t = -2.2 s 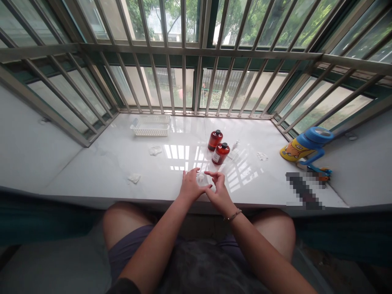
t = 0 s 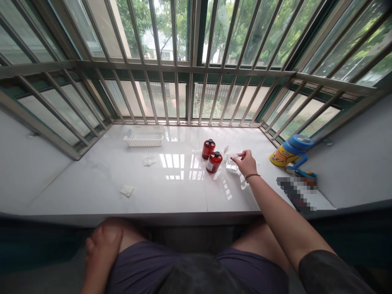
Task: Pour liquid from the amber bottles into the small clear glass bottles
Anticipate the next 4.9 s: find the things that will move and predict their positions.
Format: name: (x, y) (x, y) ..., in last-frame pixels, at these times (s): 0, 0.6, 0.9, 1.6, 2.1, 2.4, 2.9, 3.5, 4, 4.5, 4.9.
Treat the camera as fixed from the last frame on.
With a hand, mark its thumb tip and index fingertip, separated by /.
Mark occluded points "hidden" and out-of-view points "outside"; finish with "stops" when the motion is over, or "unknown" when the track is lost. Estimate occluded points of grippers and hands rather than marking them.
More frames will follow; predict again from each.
clear square glass bottle: (225, 156) (225, 156) (225, 156) (225, 156) (225, 156) (227, 150) (230, 143) (193, 185) stops
amber bottle: (208, 149) (208, 149) (208, 149) (200, 154) (174, 179) stops
amber bottle: (214, 162) (214, 162) (214, 162) (214, 162) (214, 162) (214, 162) (214, 162) (214, 162) (214, 162) (212, 156) (209, 148)
right hand: (231, 157)/(242, 156) (229, 166)/(235, 157) (226, 151)/(227, 147) (199, 151)/(197, 149) (172, 176)/(170, 176) (211, 140)/(212, 139) (229, 134)/(229, 128) (194, 178)/(189, 170) (205, 160)/(204, 156) (215, 150)/(213, 147) (212, 142)/(211, 138)

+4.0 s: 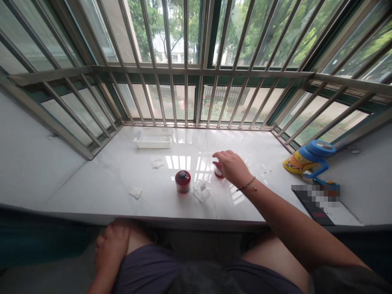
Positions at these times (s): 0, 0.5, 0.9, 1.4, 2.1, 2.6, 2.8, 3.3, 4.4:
clear square glass bottle with pump: (240, 173) (240, 173) (240, 173) (240, 174) (234, 159) (238, 161) stops
clear square glass bottle: (202, 192) (202, 192) (202, 192) (202, 192) (202, 192) (203, 203) (205, 228) (210, 247) (198, 243)
amber bottle: (219, 171) (222, 160) (218, 152) stops
white pump dispenser top: (203, 186) (203, 186) (203, 186) (203, 186) (203, 186) (205, 198) (209, 226) (218, 247) (202, 237)
left hand: (125, 227)/(114, 223) (126, 229)/(117, 224) (125, 225)/(111, 224) (126, 228)/(116, 223) (125, 227)/(116, 223) (129, 227)/(116, 225) (167, 243)/(160, 223) (205, 261)/(209, 232) (203, 252)/(195, 223)
right hand: (215, 165)/(213, 161) (225, 154)/(223, 151) (222, 146)/(221, 142) (242, 169)/(242, 167) (228, 163)/(227, 161) (202, 202)/(204, 192) (208, 229)/(211, 221) (207, 259)/(219, 226) (218, 250)/(220, 219)

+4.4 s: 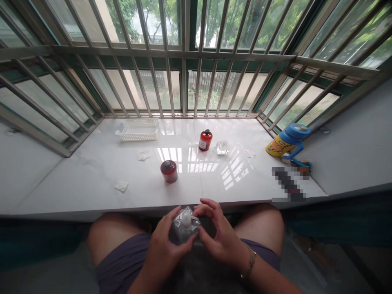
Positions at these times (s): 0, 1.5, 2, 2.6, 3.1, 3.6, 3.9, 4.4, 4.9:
white pump dispenser top: (187, 220) (195, 221) (193, 219) (200, 221) (215, 214) (210, 217) (210, 215) (233, 185) (261, 154)
right hand: (200, 230)/(202, 202) (193, 230)/(201, 200) (200, 222)/(201, 200) (192, 232)/(194, 203) (205, 223)/(210, 196) (200, 226)/(204, 196) (201, 225)/(205, 194) (227, 183)/(231, 174) (252, 152)/(260, 149)

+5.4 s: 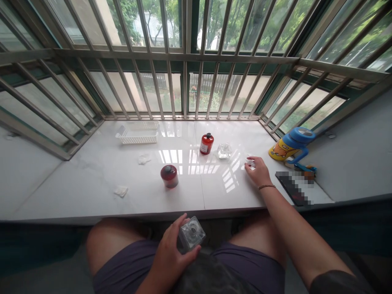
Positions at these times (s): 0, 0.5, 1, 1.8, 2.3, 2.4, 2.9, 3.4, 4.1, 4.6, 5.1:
clear square glass bottle: (192, 234) (191, 230) (191, 229) (192, 230) (195, 234) (193, 235) (186, 234) (187, 236) (183, 235) (180, 235) (184, 234)
white pump dispenser top: (251, 164) (238, 163) (230, 160) stops
crumpled white tissue: (252, 158) (252, 158) (251, 157) (236, 179) (258, 182) (251, 179) (219, 185) (218, 184) (235, 170) (202, 169) (192, 179)
left hand: (192, 245)/(185, 216) (192, 243)/(186, 214) (191, 241)/(185, 214) (193, 241)/(187, 214) (195, 245)/(190, 218) (193, 245)/(189, 218) (188, 243)/(182, 218) (190, 246)/(184, 221) (185, 246)/(178, 223) (182, 246)/(175, 223) (184, 244)/(178, 221)
right hand: (246, 164)/(247, 159) (245, 165)/(239, 158) (252, 157)/(250, 159) (242, 182)/(233, 181) (260, 182)/(254, 182) (253, 180)/(247, 179) (225, 190)/(219, 186) (221, 191)/(216, 186) (238, 172)/(235, 171) (206, 175)/(204, 173) (197, 180)/(194, 179)

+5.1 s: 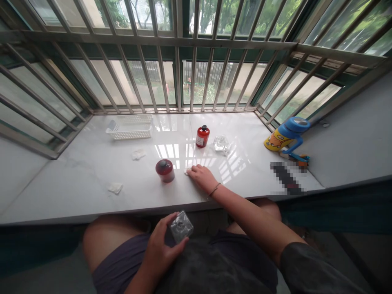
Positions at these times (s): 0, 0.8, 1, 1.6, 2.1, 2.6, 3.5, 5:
clear square glass bottle: (181, 227) (179, 232) (181, 230) (184, 228) (188, 224) (194, 197) (210, 180) (210, 180)
amber bottle: (165, 170) (165, 170) (165, 170) (165, 170) (165, 170) (165, 170) (165, 170) (194, 228)
crumpled white tissue: (187, 172) (224, 191) (244, 184) (225, 163) (244, 149) stops
black bottle cap: (164, 164) (164, 164) (164, 164) (164, 164) (164, 164) (164, 164) (164, 164) (200, 225)
left hand: (181, 236)/(175, 215) (180, 240)/(175, 219) (183, 239)/(177, 218) (185, 237)/(179, 216) (189, 235)/(183, 213) (197, 205)/(189, 185) (198, 187)/(189, 171) (193, 234)/(193, 214)
right hand: (192, 174)/(190, 172) (229, 197)/(223, 190) (248, 188)/(242, 182) (223, 169)/(224, 164) (246, 149)/(245, 147) (222, 168)/(220, 166) (226, 188)/(224, 187) (192, 234)/(200, 221)

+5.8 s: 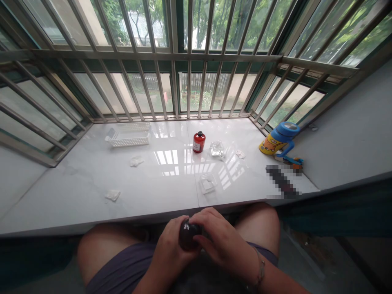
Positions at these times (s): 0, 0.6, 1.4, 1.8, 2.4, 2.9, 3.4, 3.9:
amber bottle: (189, 234) (192, 236) (192, 235) (192, 237) (193, 236) (190, 233) (202, 222) (211, 219)
black bottle cap: (195, 230) (198, 233) (197, 230) (205, 220) (216, 204) (234, 182) stops
left hand: (193, 243)/(189, 219) (190, 244)/(191, 222) (194, 242)/(192, 221) (194, 246)/(195, 223) (197, 248)/(191, 220) (196, 245)/(190, 217) (214, 241)/(204, 203) (222, 241)/(212, 198)
right hand: (196, 240)/(189, 224) (194, 245)/(195, 233) (203, 241)/(193, 234) (203, 243)/(197, 246) (216, 207)/(214, 203) (234, 186)/(235, 187) (220, 204)/(204, 206) (213, 205)/(199, 209)

